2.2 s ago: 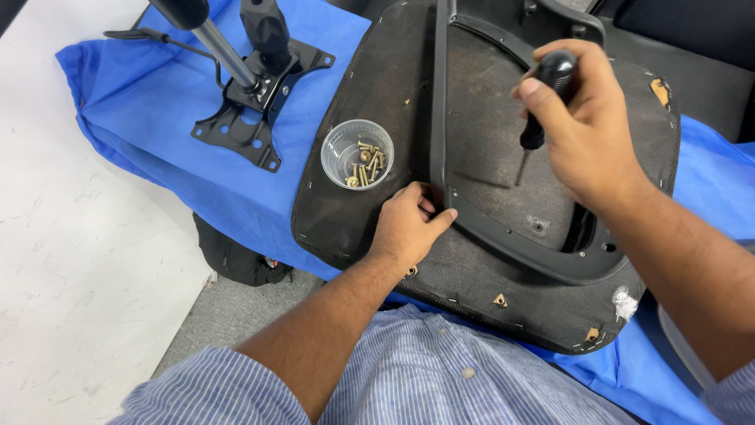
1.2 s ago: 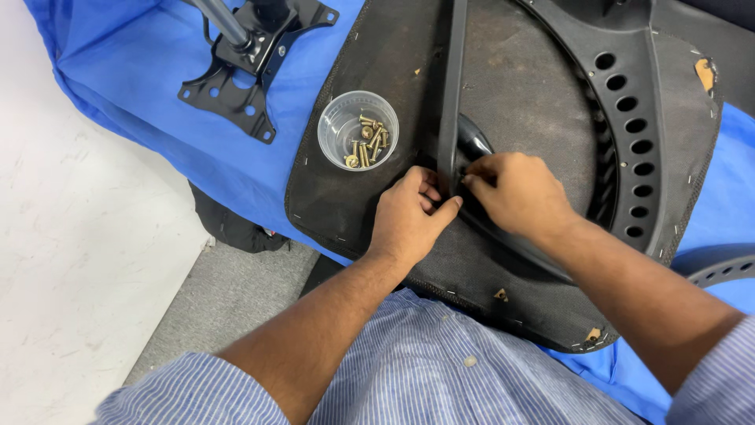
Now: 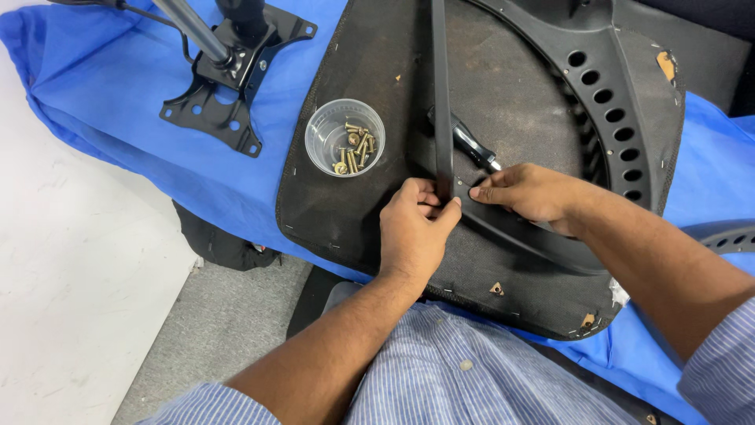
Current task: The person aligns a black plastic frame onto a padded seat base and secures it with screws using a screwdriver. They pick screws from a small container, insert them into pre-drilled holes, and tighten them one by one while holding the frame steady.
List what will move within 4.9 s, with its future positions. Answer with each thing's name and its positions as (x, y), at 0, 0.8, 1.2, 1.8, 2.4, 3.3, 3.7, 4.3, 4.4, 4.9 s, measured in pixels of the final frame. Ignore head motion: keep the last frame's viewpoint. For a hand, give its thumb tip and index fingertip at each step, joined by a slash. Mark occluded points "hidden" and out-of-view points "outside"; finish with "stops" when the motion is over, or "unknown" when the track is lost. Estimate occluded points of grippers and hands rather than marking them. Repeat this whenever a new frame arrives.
clear plastic cup of screws: (344, 138) (344, 138) (353, 138) (353, 136) (353, 134) (343, 150) (353, 150) (296, 122) (283, 119) (323, 128)
black plastic armrest frame with holes: (569, 73) (569, 80) (571, 55) stops
left hand: (459, 201)/(439, 191) (450, 209)/(430, 196) (338, 153)/(314, 148) (332, 156)/(331, 150) (309, 137)/(320, 118) (300, 108)/(330, 139) (294, 121)/(317, 140) (271, 137)/(290, 146) (263, 136)/(283, 145) (294, 141)/(313, 150)
right hand: (473, 196)/(478, 206) (527, 184)/(528, 186) (419, 113)/(420, 102) (380, 127)/(381, 130) (386, 150)/(381, 142) (377, 170)/(357, 166) (385, 167)/(381, 164) (359, 147)/(358, 148) (368, 152)/(366, 154) (448, 152)/(446, 152)

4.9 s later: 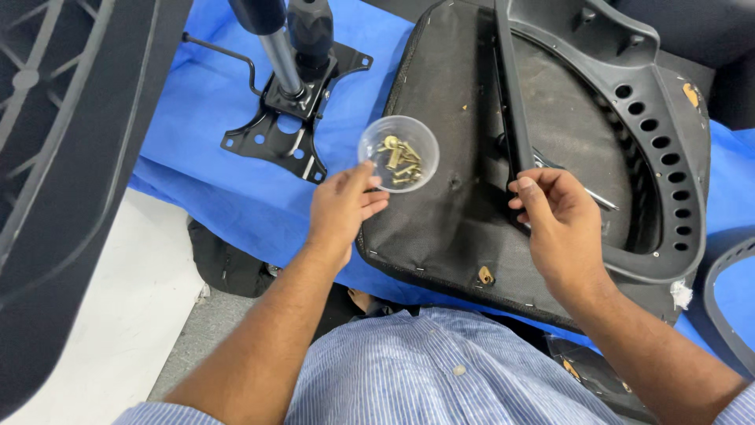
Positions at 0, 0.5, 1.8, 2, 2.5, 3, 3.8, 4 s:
black-handled screwdriver: (545, 165) (545, 165) (595, 149) (650, 104) (410, 132) (329, 140) (367, 152) (367, 152)
clear plastic cup of screws: (399, 155) (276, 141) (285, 135) stops
left hand: (365, 165)/(375, 174) (258, 159)/(273, 166) (507, 153)/(480, 160) (491, 141)/(474, 149) (392, 161)/(389, 165) (329, 174)/(318, 169) (493, 172)/(454, 153) (536, 180)/(489, 163)
right hand: (524, 181)/(518, 180) (478, 186)/(472, 182) (574, 170)/(589, 158) (615, 132)/(620, 130) (420, 130)/(412, 132) (425, 166)/(418, 169) (639, 207)/(715, 195) (630, 215)/(683, 198)

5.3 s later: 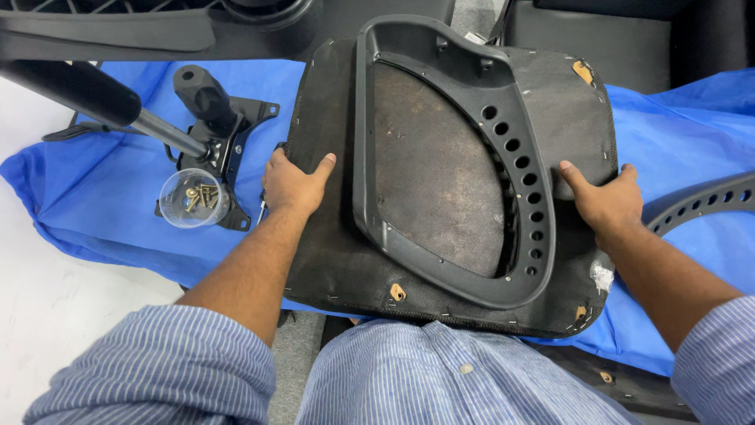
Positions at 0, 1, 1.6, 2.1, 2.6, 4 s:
black padded seat base: (451, 189) (494, 169) (587, 204) (513, 190) (500, 192) (500, 195)
left hand: (332, 159)/(279, 151) (357, 141)/(309, 136) (433, 174)/(391, 159) (364, 159)/(344, 163) (315, 164)/(312, 169) (447, 166)/(446, 148)
right hand: (561, 167)/(630, 168) (642, 139)/(687, 169) (749, 169)/(746, 188) (663, 156)/(706, 174) (649, 165)/(690, 175) (471, 133)/(438, 151)

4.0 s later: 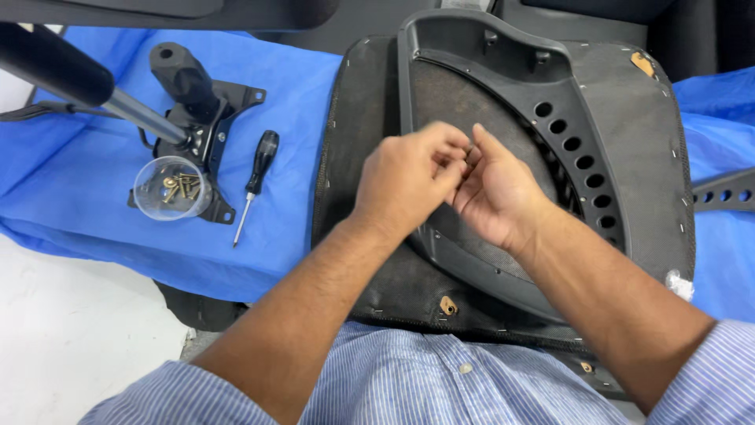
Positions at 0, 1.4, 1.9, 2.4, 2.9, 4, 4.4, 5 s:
black-handled screwdriver: (255, 184) (259, 184) (259, 180) (143, 233) (157, 229) (228, 225) (250, 210) (242, 209)
clear plastic cup of screws: (172, 188) (172, 188) (172, 188) (176, 189) (190, 203) (279, 195) (296, 181) (292, 189)
left hand: (461, 158)/(460, 139) (265, 211)/(242, 198) (262, 207)/(251, 209) (184, 216)/(194, 236) (201, 219)/(212, 234) (286, 220)/(295, 228) (302, 202)/(311, 215) (285, 237)/(298, 230)
right hand: (480, 126)/(447, 143) (455, 177)/(448, 178) (443, 175)/(437, 174) (442, 171)/(434, 171) (426, 160)/(420, 160) (301, 179)/(295, 185) (302, 177)/(294, 176) (403, 127)/(388, 133)

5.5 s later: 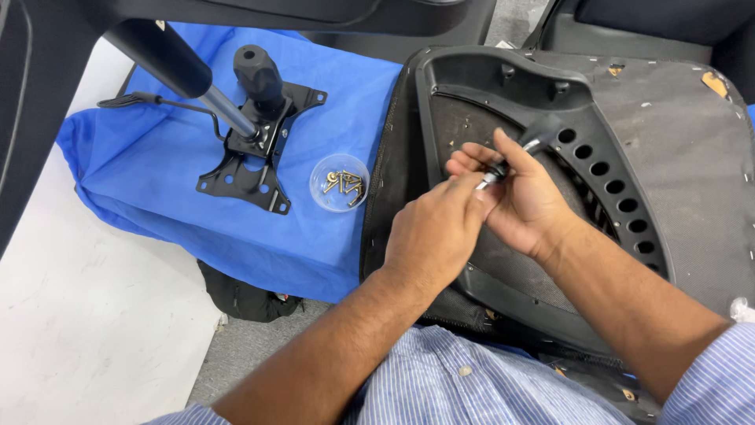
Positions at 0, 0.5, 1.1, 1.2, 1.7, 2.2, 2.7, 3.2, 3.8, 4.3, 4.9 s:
black-handled screwdriver: (500, 170) (528, 194) (563, 182) (552, 200) (560, 156) (530, 196) (533, 231) (582, 208) (514, 171) (506, 154) (557, 124)
black plastic armrest frame with holes: (564, 124) (564, 124) (564, 138) (565, 148) (545, 112) (522, 128) (527, 132) (522, 129) (521, 121) (521, 121) (502, 125)
small screw: hidden hidden hidden hidden hidden hidden hidden hidden (485, 188) (472, 171) hidden
left hand: (484, 194)/(477, 193) (498, 178)/(500, 171) (474, 186)/(468, 183) (475, 189)/(469, 185) (513, 196)/(496, 193) (434, 138)/(428, 144) (439, 221)/(431, 213) (477, 226)/(473, 224) (482, 185)/(478, 192) (467, 165)/(468, 181) (453, 211)/(419, 208)
right hand: (504, 132)/(469, 148) (521, 161)/(509, 169) (552, 198)/(565, 197) (527, 209)/(531, 213) (547, 169)/(556, 158) (511, 226)/(528, 220) (561, 268)/(545, 248) (583, 256)/(588, 226) (490, 189)/(494, 176) (477, 174)/(469, 167) (533, 149)/(537, 149)

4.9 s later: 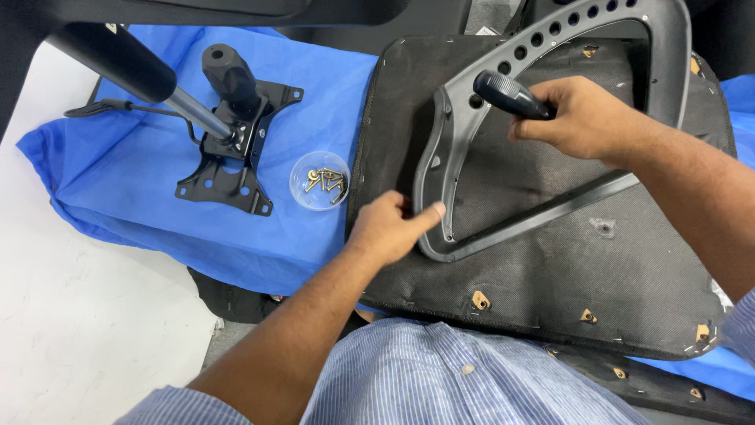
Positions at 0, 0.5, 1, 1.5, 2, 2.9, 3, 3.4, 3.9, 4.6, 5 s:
black-handled screwdriver: (533, 109) (483, 137) (425, 170) (418, 176) (411, 175) (416, 160) (421, 149) (466, 97) (475, 116) (462, 122) (390, 83)
black plastic armrest frame with holes: (472, 113) (471, 95) (448, 93) (442, 89) (441, 93) (438, 98) (439, 97) (448, 75) (462, 85) (450, 79) (500, 52)
left hand: (435, 203)/(403, 202) (413, 189)/(424, 198) (389, 183)/(409, 199) (382, 194)/(401, 201) (382, 197)/(396, 201) (381, 197)/(396, 201) (382, 197)/(398, 201) (382, 166)/(394, 174) (420, 193)/(424, 203) stops
right hand: (511, 136)/(515, 135) (472, 167)/(472, 161) (417, 193)/(417, 193) (414, 202)/(414, 198) (408, 202)/(414, 192) (413, 190)/(417, 188) (420, 170)/(418, 169) (460, 102)/(457, 87) (462, 132)/(465, 111) (439, 150)/(446, 128) (373, 118)/(370, 71)

